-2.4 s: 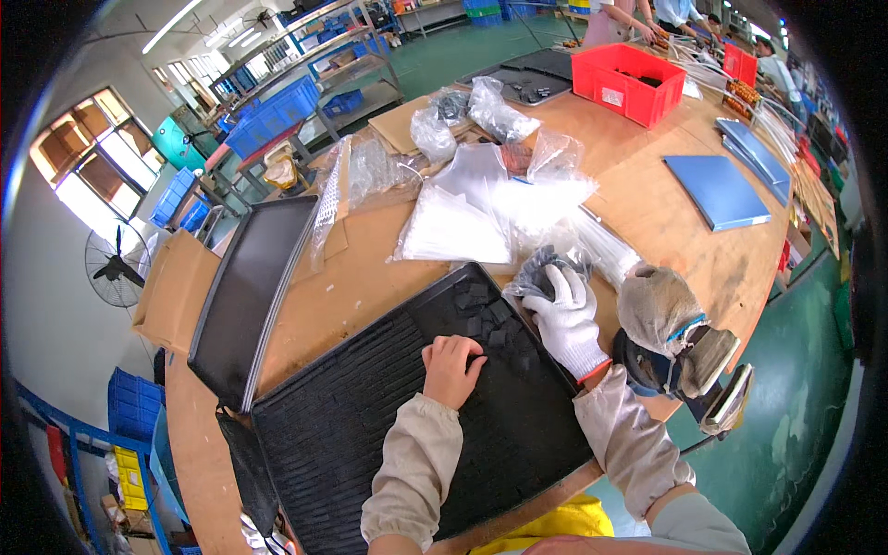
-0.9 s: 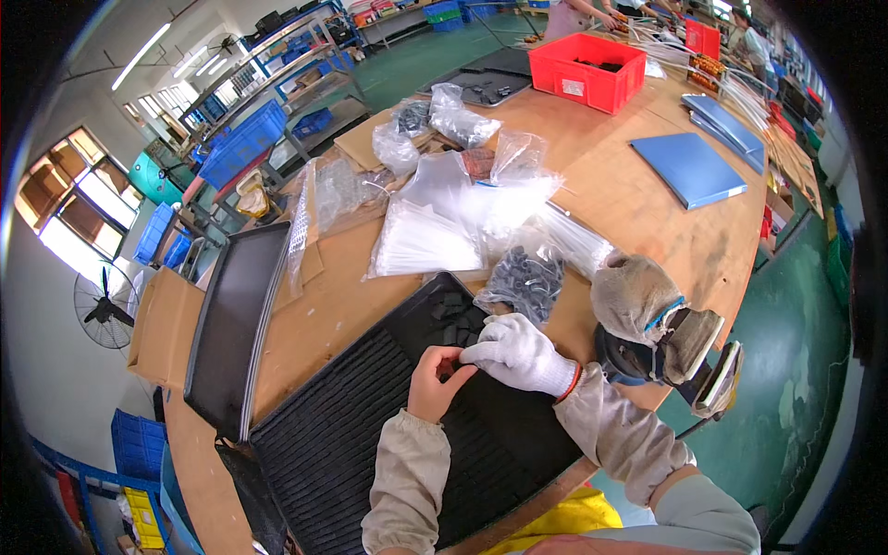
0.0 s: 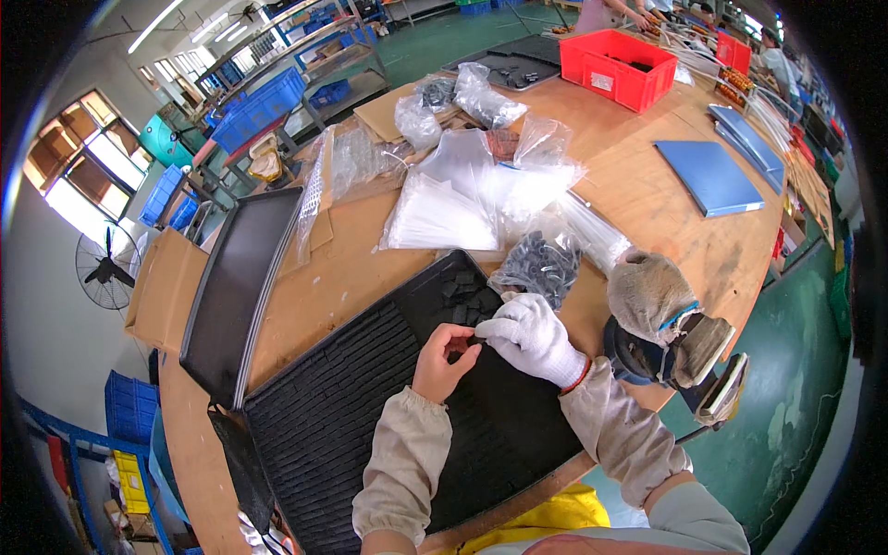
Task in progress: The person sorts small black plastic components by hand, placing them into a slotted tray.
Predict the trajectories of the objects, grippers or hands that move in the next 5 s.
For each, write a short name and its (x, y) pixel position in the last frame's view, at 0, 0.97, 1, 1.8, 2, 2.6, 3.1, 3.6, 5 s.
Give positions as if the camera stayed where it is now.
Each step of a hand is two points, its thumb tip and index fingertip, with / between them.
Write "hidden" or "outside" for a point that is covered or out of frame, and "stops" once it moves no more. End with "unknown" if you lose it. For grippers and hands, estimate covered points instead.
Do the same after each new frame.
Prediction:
small black plastic component: (472, 341) (473, 333) (473, 334) (422, 318) (423, 333) hidden hidden hidden hidden
left hand: (477, 349)/(471, 335) (472, 342)/(468, 332) (473, 343)/(468, 333) (426, 327)/(419, 319) (428, 338)/(422, 329) (469, 345)/(445, 306) (473, 351)/(470, 334) (477, 354)/(472, 332) (470, 342)/(462, 326)
right hand: (494, 335)/(486, 332) (497, 330)/(485, 315) (496, 332)/(483, 317) (499, 321)/(498, 298) (500, 319)/(499, 297) (500, 318)/(499, 301) (524, 297)/(527, 285) (528, 302)/(525, 281) (491, 328)/(480, 320)

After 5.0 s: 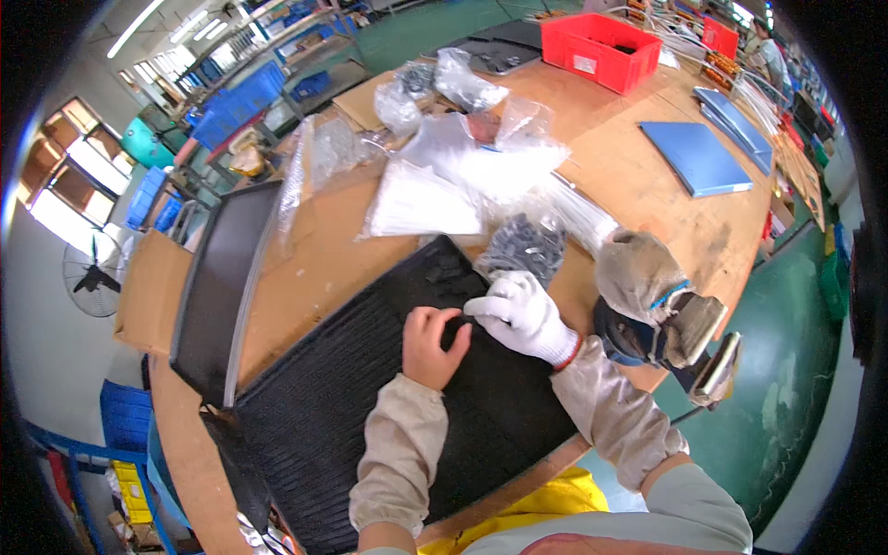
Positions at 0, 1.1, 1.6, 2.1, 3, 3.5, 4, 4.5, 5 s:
small black plastic component: (463, 319) (388, 399) (459, 504) (449, 539) (473, 474) (474, 480) (475, 483) (483, 485) (482, 471)
left hand: (467, 329)/(458, 313) (403, 405)/(389, 401) (476, 511)/(458, 501) (450, 552)/(441, 527) (484, 475)/(478, 464) (471, 487)/(475, 468) (480, 483)/(481, 472) (481, 486)/(482, 472) (479, 471)/(481, 455)
right hand: (488, 314)/(476, 306) (508, 357)/(505, 349) (539, 460)/(539, 450) (573, 485)/(574, 470) (489, 493)/(480, 483) (493, 494)/(487, 486) (487, 501)/(488, 493) (493, 491)/(491, 487) (496, 485)/(498, 474)

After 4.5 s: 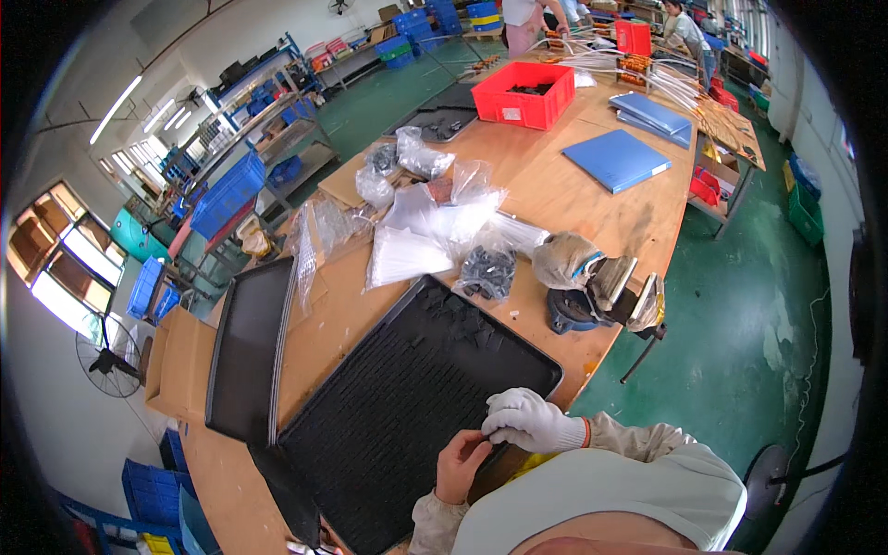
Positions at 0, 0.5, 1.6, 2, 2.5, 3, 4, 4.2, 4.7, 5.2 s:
small black plastic component: hidden hidden hidden hidden hidden (481, 351) (485, 374) (484, 374) (484, 380) (486, 386)
left hand: (488, 445)/(486, 435) (482, 430)/(481, 419) (456, 349)/(451, 327) (474, 356)/(476, 334) (477, 358)/(476, 340) (476, 358)/(476, 347) (487, 381)/(481, 373) (487, 382)/(481, 373) (482, 389)/(476, 384) (486, 395)/(480, 386)
right hand: (495, 438)/(490, 428) (495, 431)/(492, 416) (498, 331)/(493, 320) (484, 294)/(483, 282) (490, 315)/(494, 298) (501, 357)/(492, 349) (495, 369)/(492, 363) (496, 370)/(490, 360) (498, 380)/(489, 370) (502, 382)/(491, 378)

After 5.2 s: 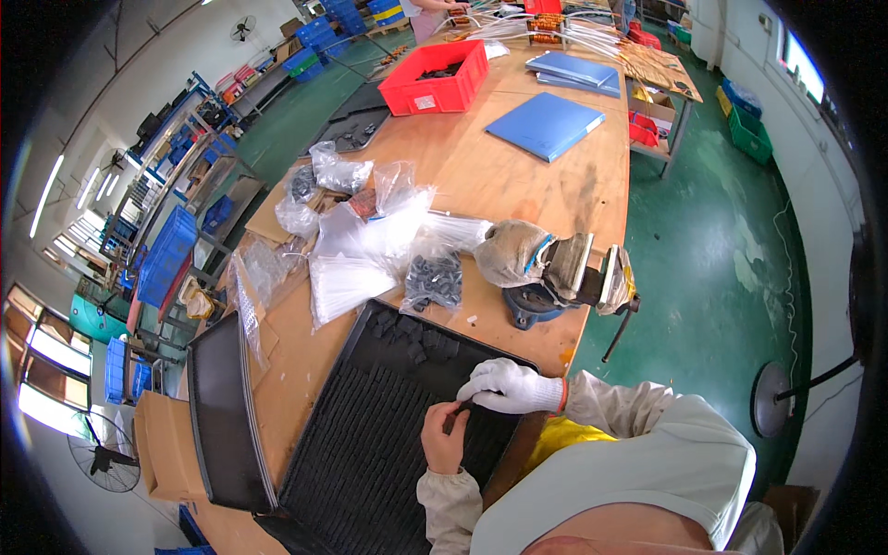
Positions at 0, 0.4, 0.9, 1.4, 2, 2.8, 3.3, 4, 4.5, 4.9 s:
small black plastic component: hidden hidden hidden hidden hidden hidden hidden (414, 362) (412, 370) (462, 394)
left hand: (466, 413)/(458, 405) (471, 414)/(465, 406) (473, 414)/(467, 405) (466, 411)/(463, 403) (474, 418)/(471, 409) (365, 373)/(358, 368) (372, 371)/(362, 359) (418, 366)/(412, 358) (405, 365)/(404, 366) (456, 397)/(454, 394)
right hand: (478, 399)/(466, 397) (483, 399)/(475, 398) (479, 400)/(481, 389) (479, 405)/(473, 395) (485, 413)/(482, 404) (483, 396)/(485, 389) (480, 395)/(482, 389) (478, 397)/(480, 391) (478, 397)/(477, 389) (477, 393)/(473, 384)

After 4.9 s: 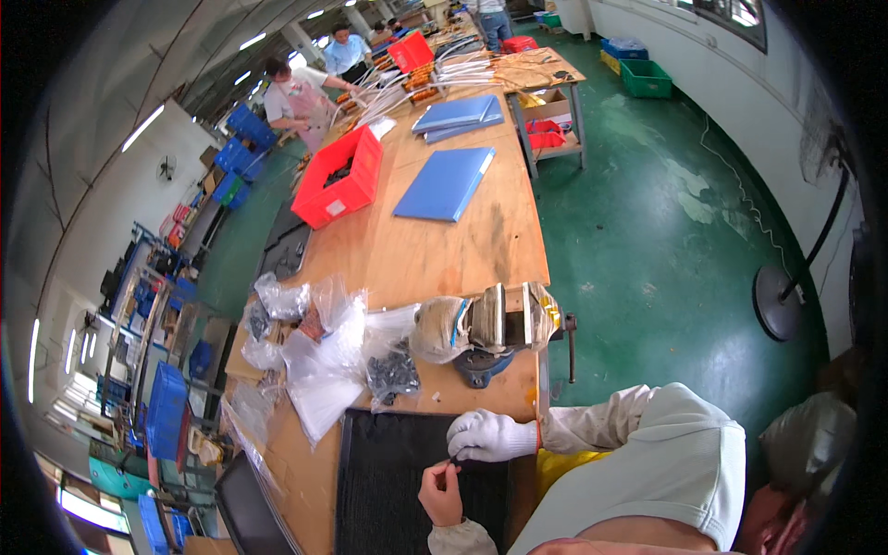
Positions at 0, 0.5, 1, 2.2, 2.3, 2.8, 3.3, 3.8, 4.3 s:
small black plastic component: (452, 462) (462, 462) (452, 466) (447, 472) (446, 471) (442, 473) (434, 472) (433, 468) (442, 464)
small dark plastic insert: hidden hidden hidden hidden (419, 414) (436, 446) (435, 456) stops
left hand: (449, 466)/(447, 464) (462, 469)/(462, 459) (455, 470)/(450, 462) (449, 478)/(443, 472) (449, 477)/(444, 472) (444, 479)/(440, 476) (435, 477)/(433, 474) (439, 472)/(431, 469) (452, 469)/(442, 467)
right hand: (464, 457)/(457, 451) (467, 454)/(458, 453) (431, 413)/(421, 410) (409, 402)/(399, 391) (419, 423)/(411, 411) (442, 451)/(431, 448) stops

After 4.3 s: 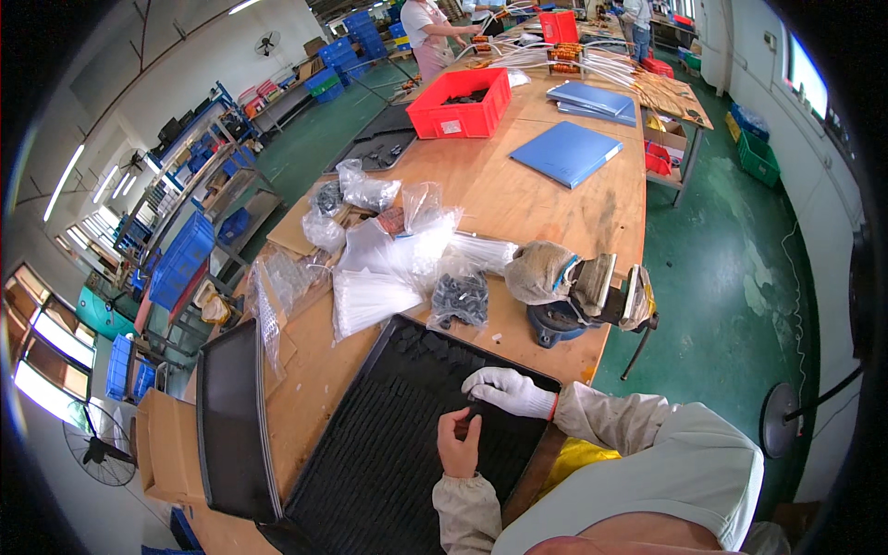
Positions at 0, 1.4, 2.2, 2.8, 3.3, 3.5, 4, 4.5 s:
small black plastic component: (472, 409) (464, 410) (467, 411) (474, 407) (383, 379) hidden hidden hidden
small dark plastic insert: (473, 404) (466, 409) (468, 409) (474, 407) (383, 379) hidden hidden hidden
left hand: (478, 418)/(468, 412) (468, 416)/(462, 412) (468, 417)/(463, 414) (471, 414)/(469, 410) (389, 380)/(382, 378) (386, 375)/(379, 372) (437, 387)/(427, 378) (452, 393)/(445, 398)
right hand: (476, 393)/(467, 392) (474, 411)/(469, 402) (477, 411)/(472, 405) (517, 391)/(512, 384) (520, 391)/(515, 384) (520, 392)/(515, 385) (515, 389)/(511, 381) (471, 332)/(464, 323)

